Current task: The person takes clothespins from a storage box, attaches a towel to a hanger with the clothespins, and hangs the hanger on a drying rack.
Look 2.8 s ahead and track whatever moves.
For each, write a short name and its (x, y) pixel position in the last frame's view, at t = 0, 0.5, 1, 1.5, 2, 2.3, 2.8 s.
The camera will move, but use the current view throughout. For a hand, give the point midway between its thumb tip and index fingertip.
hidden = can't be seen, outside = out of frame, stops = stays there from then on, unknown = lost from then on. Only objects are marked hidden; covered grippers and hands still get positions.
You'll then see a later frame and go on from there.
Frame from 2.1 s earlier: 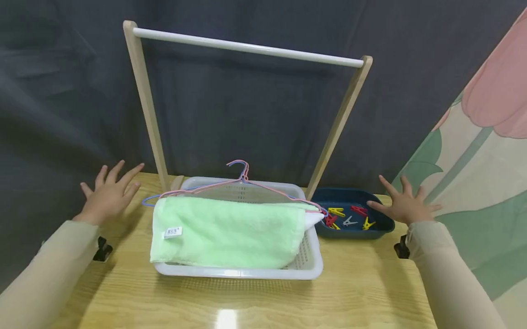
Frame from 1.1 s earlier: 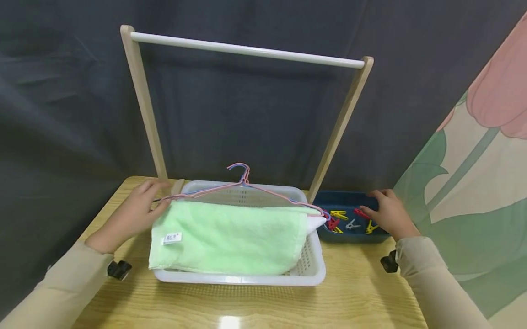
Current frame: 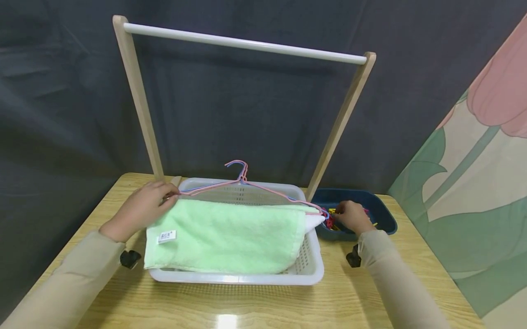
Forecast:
pink wire hanger: (243, 181) (243, 180) (243, 181) (243, 180) (242, 169) (242, 165) (246, 160)
left hand: (185, 197) (181, 195) (182, 195) (180, 193) (178, 188) (175, 188) (171, 186)

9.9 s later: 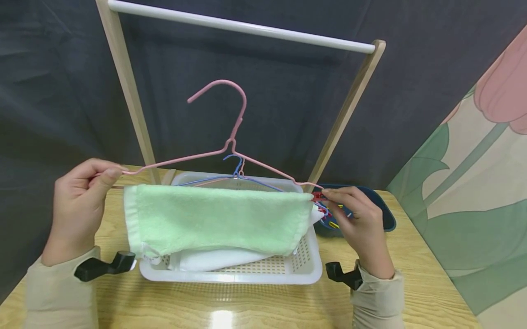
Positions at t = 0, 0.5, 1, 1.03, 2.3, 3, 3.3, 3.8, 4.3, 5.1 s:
right hand: (330, 198) (330, 195) (330, 195) (330, 194) (337, 196) (334, 209) (331, 214) (333, 222) (332, 222) (335, 214)

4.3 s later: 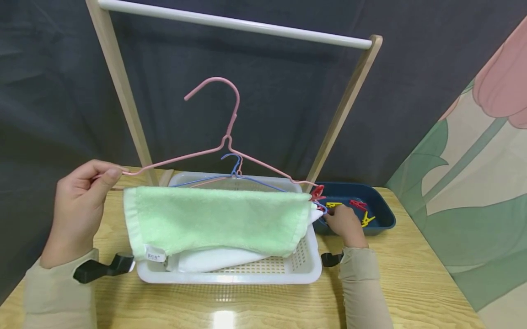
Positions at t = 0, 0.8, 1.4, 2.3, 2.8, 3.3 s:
pink wire hanger: (226, 145) (227, 146) (230, 147) (233, 138) (243, 131) (244, 132)
light green towel: (217, 220) (216, 220) (219, 220) (221, 219) (239, 214) (238, 215)
red clothespin: (318, 194) (317, 193) (319, 195) (324, 192) (343, 182) (339, 182)
yellow clothespin: hidden (332, 221) (333, 220) (348, 192) (362, 186) (363, 181)
left hand: (129, 170) (129, 170) (128, 171) (127, 168) (140, 172) (144, 171)
right hand: (332, 221) (335, 213) (337, 211) (360, 188) (376, 181) (384, 179)

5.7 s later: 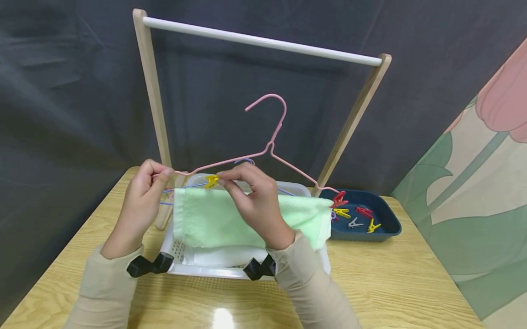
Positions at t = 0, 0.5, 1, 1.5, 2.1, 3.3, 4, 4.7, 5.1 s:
yellow clothespin: (212, 182) (196, 185) (186, 186) (183, 188) (185, 185) stops
right hand: (226, 179) (210, 183) (200, 184) (195, 185) (195, 185) (201, 184) (242, 176) (281, 157) (288, 163)

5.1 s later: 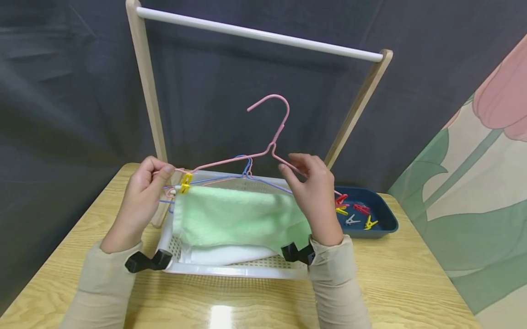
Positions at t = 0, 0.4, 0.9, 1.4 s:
pink wire hanger: (271, 151) (270, 150) (270, 146) (274, 137)
light green towel: (249, 219) (250, 218) (253, 218) (260, 213)
red clothespin: (341, 201) (344, 202) (352, 202) (361, 196)

